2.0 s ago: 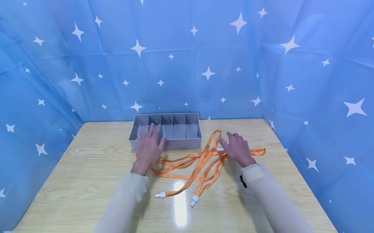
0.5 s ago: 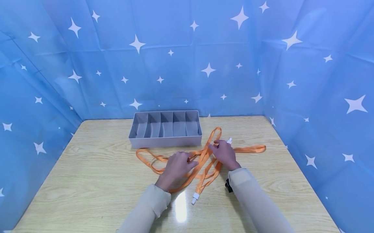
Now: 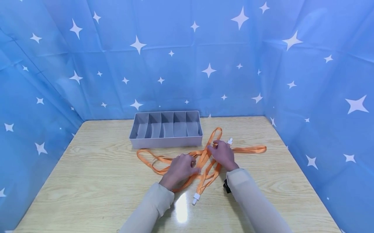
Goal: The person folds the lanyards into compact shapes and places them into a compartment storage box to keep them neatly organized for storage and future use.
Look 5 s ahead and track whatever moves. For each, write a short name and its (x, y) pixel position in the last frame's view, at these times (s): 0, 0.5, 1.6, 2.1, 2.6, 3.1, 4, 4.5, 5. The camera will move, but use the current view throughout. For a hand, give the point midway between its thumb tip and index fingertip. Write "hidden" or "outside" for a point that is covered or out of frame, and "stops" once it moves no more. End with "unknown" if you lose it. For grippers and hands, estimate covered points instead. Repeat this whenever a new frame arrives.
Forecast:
orange lanyard with white clip: (200, 164) (201, 163) (200, 157) (199, 156) (198, 154) (198, 148) (199, 144) (201, 143) (203, 140)
left hand: (200, 171) (201, 173) (199, 165) (198, 164) (200, 162) (199, 151) (204, 153) (205, 155) (207, 159)
right hand: (215, 144) (215, 146) (208, 153) (204, 155) (205, 151) (206, 145) (208, 135) (211, 131) (213, 128)

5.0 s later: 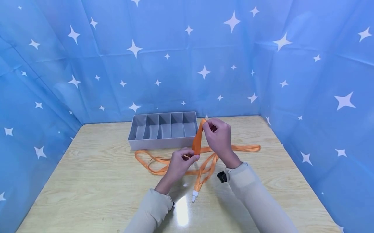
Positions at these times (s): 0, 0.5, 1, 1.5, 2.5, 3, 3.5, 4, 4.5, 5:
orange lanyard with white clip: (198, 137) (197, 137) (195, 137) (194, 140) (189, 148) (187, 153) (187, 152) (189, 152) (189, 151) (187, 150)
left hand: (203, 157) (198, 150) (200, 147) (202, 151) (193, 145) (188, 140) (189, 137) (194, 139) (194, 138) (190, 136)
right hand: (209, 126) (208, 125) (204, 129) (202, 129) (196, 144) (195, 161) (196, 160) (193, 155) stops

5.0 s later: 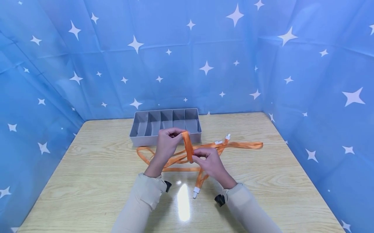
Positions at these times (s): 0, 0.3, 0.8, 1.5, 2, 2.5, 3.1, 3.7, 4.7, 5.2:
orange lanyard with white clip: (189, 147) (189, 146) (190, 150) (190, 152) (194, 150) (198, 146) (200, 143) (198, 141) (192, 136) (191, 126)
left hand: (191, 133) (192, 133) (194, 136) (195, 139) (197, 141) (200, 144) (203, 145) (204, 147) (198, 141) (196, 128)
right hand: (194, 155) (196, 155) (195, 155) (194, 164) (198, 157) (202, 149) (202, 144) (201, 145) (207, 135) (209, 126)

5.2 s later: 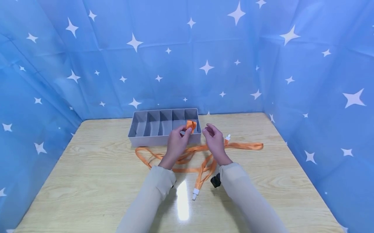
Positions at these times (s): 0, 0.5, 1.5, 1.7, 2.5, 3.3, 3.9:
orange lanyard with white clip: (184, 159) (184, 159) (184, 159) (184, 159) (184, 159) (195, 147) (196, 148)
left hand: (196, 129) (196, 129) (197, 131) (197, 130) (199, 134) (199, 147) (197, 151)
right hand: (209, 126) (205, 130) (204, 131) (204, 131) (210, 134) (209, 144) (208, 146)

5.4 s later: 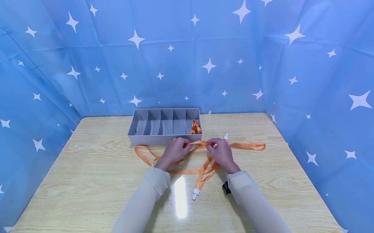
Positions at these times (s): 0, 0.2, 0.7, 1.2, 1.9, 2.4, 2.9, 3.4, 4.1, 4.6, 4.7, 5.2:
orange lanyard with white clip: (198, 143) (197, 142) (196, 139) (187, 133) (179, 129) (179, 131) (183, 129) (183, 127) (180, 131) (180, 131) (181, 131) (183, 124)
left hand: (196, 148) (198, 146) (196, 141) (181, 132) (165, 115) (169, 108) (172, 104) (175, 102) (175, 100) (177, 100) (177, 100) (170, 102)
right hand: (211, 144) (210, 144) (213, 141) (223, 136) (223, 140) (210, 144) (195, 141) (191, 142) (188, 143) (187, 142) (188, 142) (200, 135)

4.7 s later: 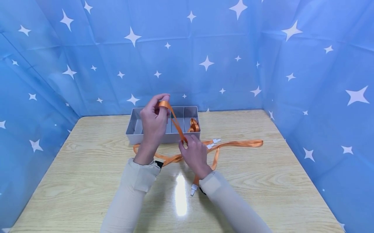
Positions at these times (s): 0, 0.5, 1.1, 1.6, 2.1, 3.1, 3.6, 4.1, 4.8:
orange lanyard with white clip: (178, 129) (181, 122) (186, 119) (193, 112) (205, 111) (203, 116) (201, 117) (198, 120) (196, 128)
left hand: (174, 98) (168, 100) (164, 109) (173, 121) (191, 134) (202, 138) (203, 140) (200, 136) (204, 132)
right hand: (187, 140) (198, 133) (216, 115) (222, 103) (220, 96) (211, 96) (207, 100) (204, 105) (200, 111)

